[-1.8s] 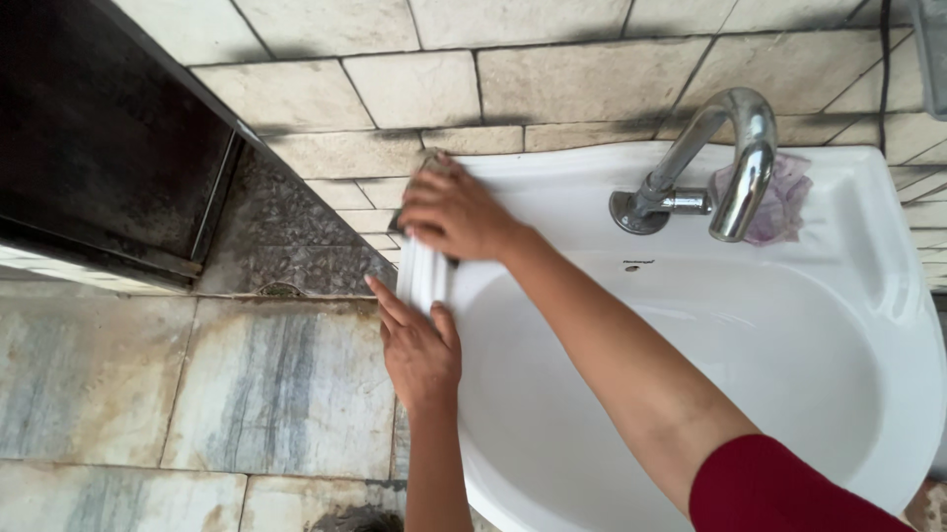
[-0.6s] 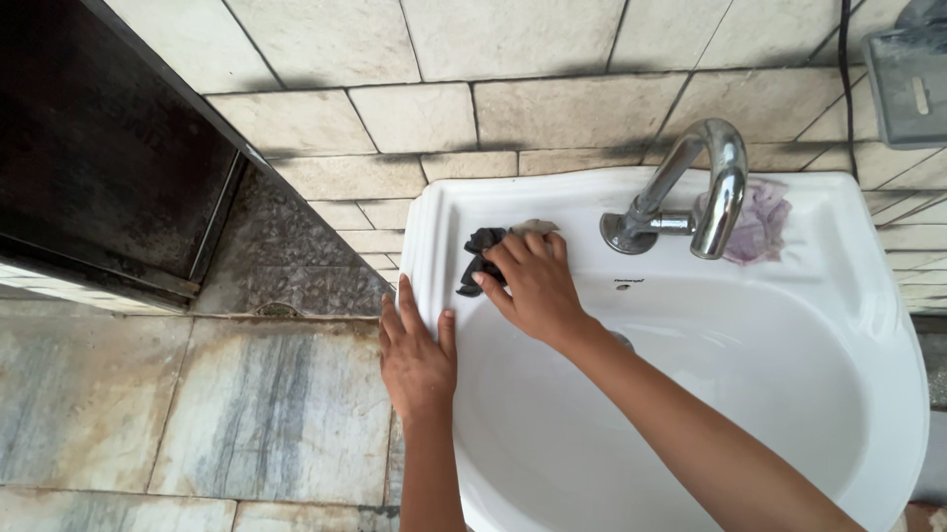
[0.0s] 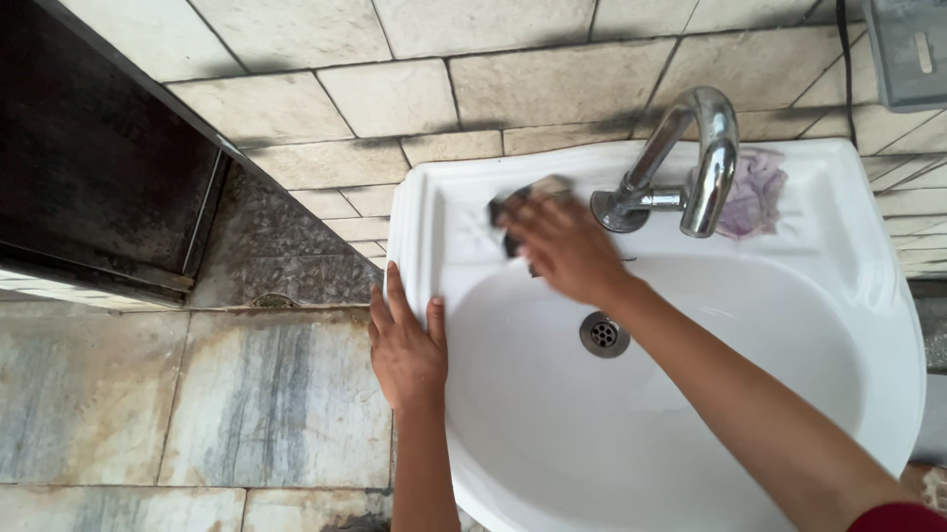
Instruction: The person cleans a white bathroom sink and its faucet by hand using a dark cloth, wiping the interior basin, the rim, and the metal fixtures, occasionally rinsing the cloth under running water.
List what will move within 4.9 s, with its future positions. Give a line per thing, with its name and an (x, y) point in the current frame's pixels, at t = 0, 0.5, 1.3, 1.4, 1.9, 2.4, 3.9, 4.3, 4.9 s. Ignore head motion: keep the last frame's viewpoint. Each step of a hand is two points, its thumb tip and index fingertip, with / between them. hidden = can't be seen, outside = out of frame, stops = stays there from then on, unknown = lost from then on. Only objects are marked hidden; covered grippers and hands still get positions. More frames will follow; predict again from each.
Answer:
dark grey and beige cloth: (527, 214) (499, 243) (525, 245) (526, 261) (508, 235) (497, 223) (503, 257) (518, 254) (552, 226)
left hand: (438, 296)/(388, 268) (440, 298)/(391, 267) (438, 292)/(387, 264) (439, 292)/(388, 264) (438, 292)/(386, 265) (441, 292)/(389, 265) (439, 282)/(419, 235) (441, 268)/(435, 226) (433, 268)/(429, 231)
right hand: (524, 250)/(505, 217) (507, 279)/(489, 244) (565, 219)/(554, 199) (545, 235)/(538, 207) (470, 255)/(482, 209) (465, 250)/(460, 207) (451, 274)/(455, 233) (469, 273)/(463, 240) (524, 242)/(522, 220)

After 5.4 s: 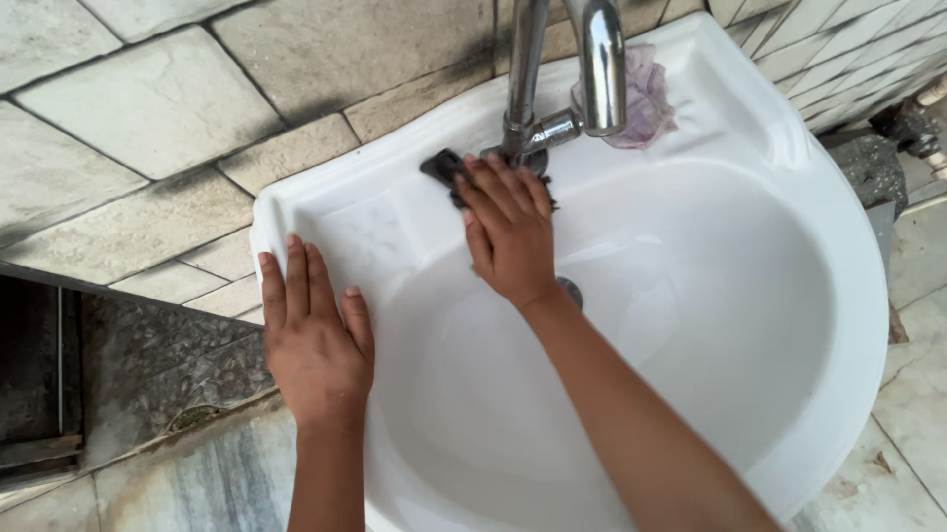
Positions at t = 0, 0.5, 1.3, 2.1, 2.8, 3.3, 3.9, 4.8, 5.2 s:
dark grey and beige cloth: (476, 180) (452, 172) (626, 193) (516, 22) (559, 14) (590, 16) (605, 10) (547, 13) (480, 40)
left hand: (345, 284)/(309, 246) (356, 281)/(302, 236) (364, 283)/(318, 235) (366, 282)/(325, 239) (364, 278)/(323, 234) (359, 279)/(323, 240) stops
right hand: (463, 210)/(452, 169) (455, 207)/(442, 197) (663, 177)/(657, 147) (502, 38)/outside (591, 98)/(574, 98) (631, 143)/(643, 142) (541, 141)/(553, 149) (510, 9)/outside outside

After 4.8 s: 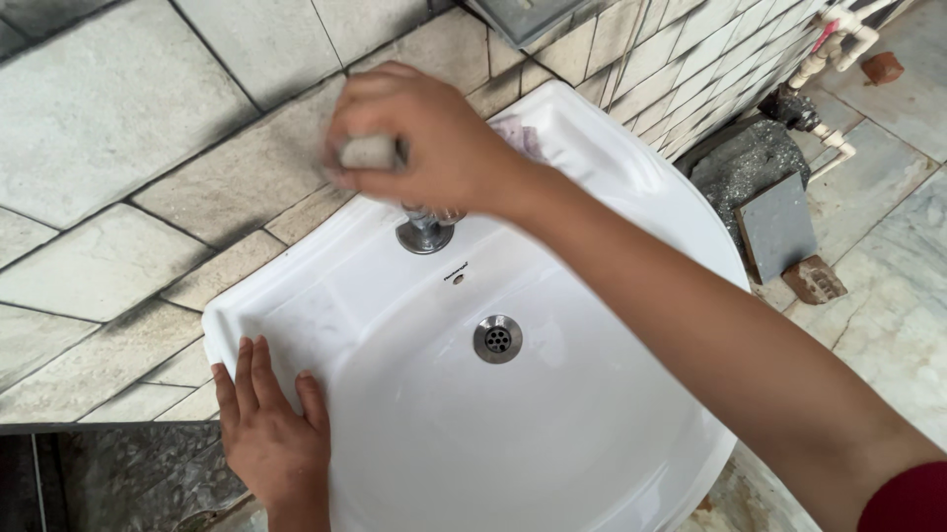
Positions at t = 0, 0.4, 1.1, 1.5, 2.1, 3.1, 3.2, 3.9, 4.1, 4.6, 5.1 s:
dark grey and beige cloth: (370, 151) (356, 158) (429, 228) (475, 270) (410, 253) (377, 290) (378, 286) (380, 282) (405, 258) (389, 279) (388, 267)
right hand: (341, 156)/(338, 130) (358, 106)/(369, 91) (436, 265)/(427, 241) (506, 259)/(501, 250) (408, 316)/(381, 284) (311, 274)/(366, 240) (314, 261)/(375, 229) (295, 273)/(366, 229) (324, 242)/(398, 202) (315, 302)/(367, 239) (349, 306)/(372, 236)

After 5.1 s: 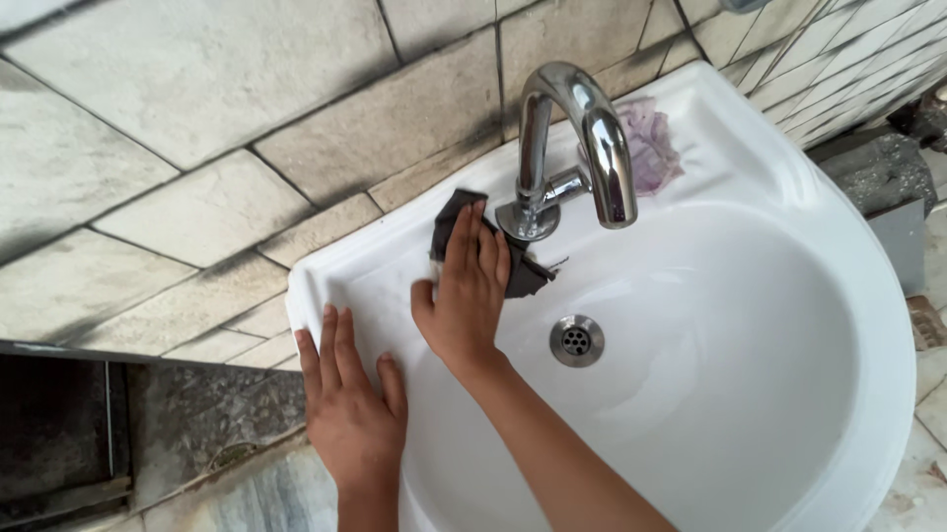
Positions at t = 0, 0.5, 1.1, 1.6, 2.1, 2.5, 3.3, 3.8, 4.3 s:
dark grey and beige cloth: (482, 244) (449, 283) (404, 290) (399, 289) (425, 310) (400, 288) (366, 327) stops
left hand: (380, 351)/(345, 311) (376, 347)/(329, 311) (384, 346)/(326, 307) (380, 345)/(333, 307) (416, 289)/(397, 276) (350, 249)/(368, 241) (406, 310)/(374, 273) stops
right hand: (432, 278)/(473, 207) (392, 340)/(380, 281) (386, 357)/(357, 325) (396, 332)/(378, 310) (461, 243)/(440, 254) (461, 291)/(441, 257) (509, 505)/(481, 468) (570, 515)/(526, 477) (542, 520)/(484, 496)

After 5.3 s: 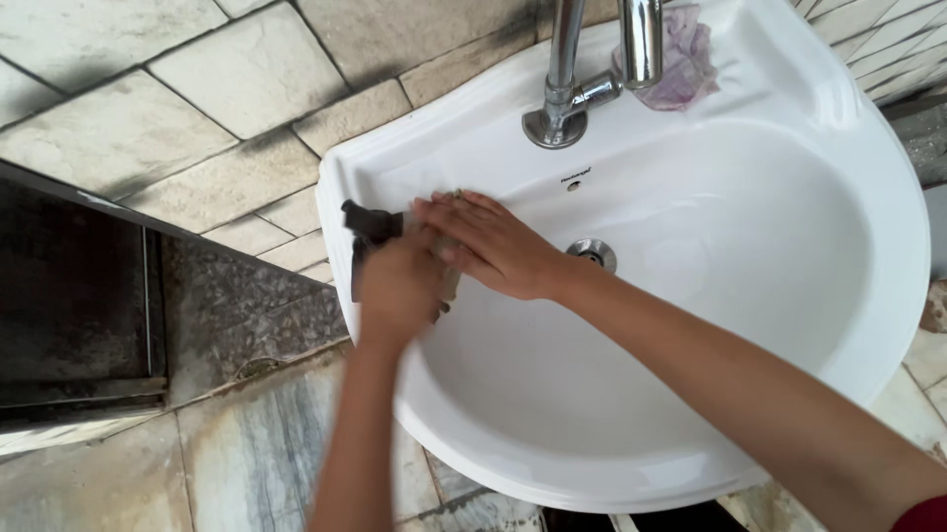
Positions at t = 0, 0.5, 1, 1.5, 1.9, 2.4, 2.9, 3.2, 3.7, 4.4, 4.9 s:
dark grey and beige cloth: (400, 244) (424, 350) (476, 330) (653, 239) (475, 359) (677, 250) (483, 401) (675, 274) (579, 294) (619, 332) (577, 267)
left hand: (451, 253)/(439, 241) (374, 230)/(343, 194) (439, 259)/(388, 198) (429, 263)/(393, 209) (432, 255)/(393, 205) (417, 241)/(392, 205) (444, 247)/(394, 204) stops
right hand: (439, 263)/(412, 211) (468, 419)/(435, 361) (410, 364)/(426, 293) (655, 279)/(641, 229) (465, 398)/(462, 341) (680, 288)/(668, 235) (506, 431)/(476, 388) (679, 316)/(661, 268) (602, 328)/(580, 271) (649, 328)/(647, 314) (615, 286)/(615, 283)

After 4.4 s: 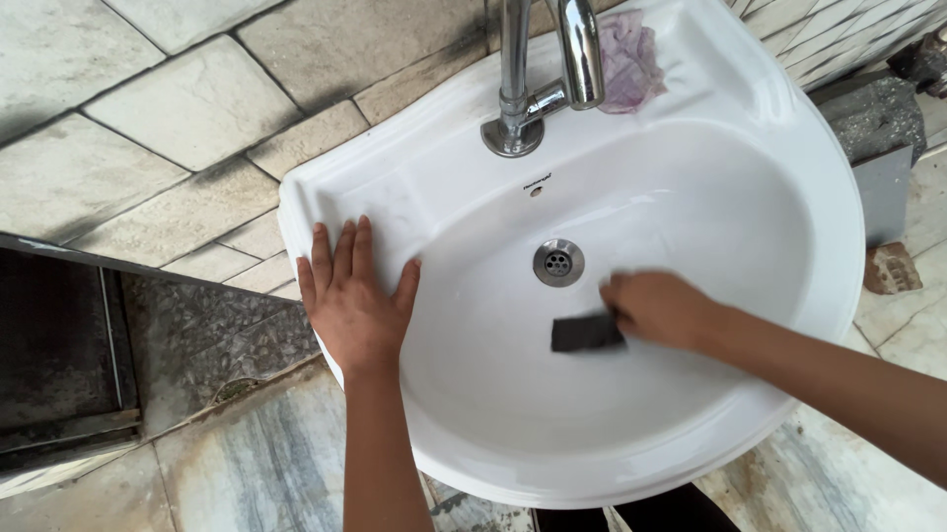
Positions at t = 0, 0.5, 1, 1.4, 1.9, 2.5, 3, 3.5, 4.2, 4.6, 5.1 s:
dark grey and beige cloth: (592, 328) (549, 268) (516, 316) (492, 363) (634, 256) (639, 262) (544, 354) (517, 313) (552, 271) (563, 271) (588, 228)
chrome faucet knob: (549, 100) (549, 100) (549, 100) (549, 100) (549, 100) (549, 100) (549, 100) (549, 100) (549, 100) (549, 100) (576, 108)
left hand: (415, 257)/(360, 222) (415, 262)/(362, 224) (415, 258)/(363, 224) (413, 260)/(362, 226) (415, 263)/(365, 229) (413, 264)/(364, 230) (413, 263)/(362, 231) (534, 311)/(510, 276) (558, 289)/(556, 275) (565, 244)/(560, 242) (563, 175)/(569, 193)
right hand: (619, 322)/(617, 310) (585, 284)/(586, 281) (541, 346)/(535, 339) (505, 412)/(472, 365) (637, 325)/(623, 254) (658, 323)/(631, 265) (552, 371)/(512, 349) (550, 323)/(535, 286) (573, 291)/(571, 255) (657, 151)/(680, 85) (554, 119)/(534, 81)

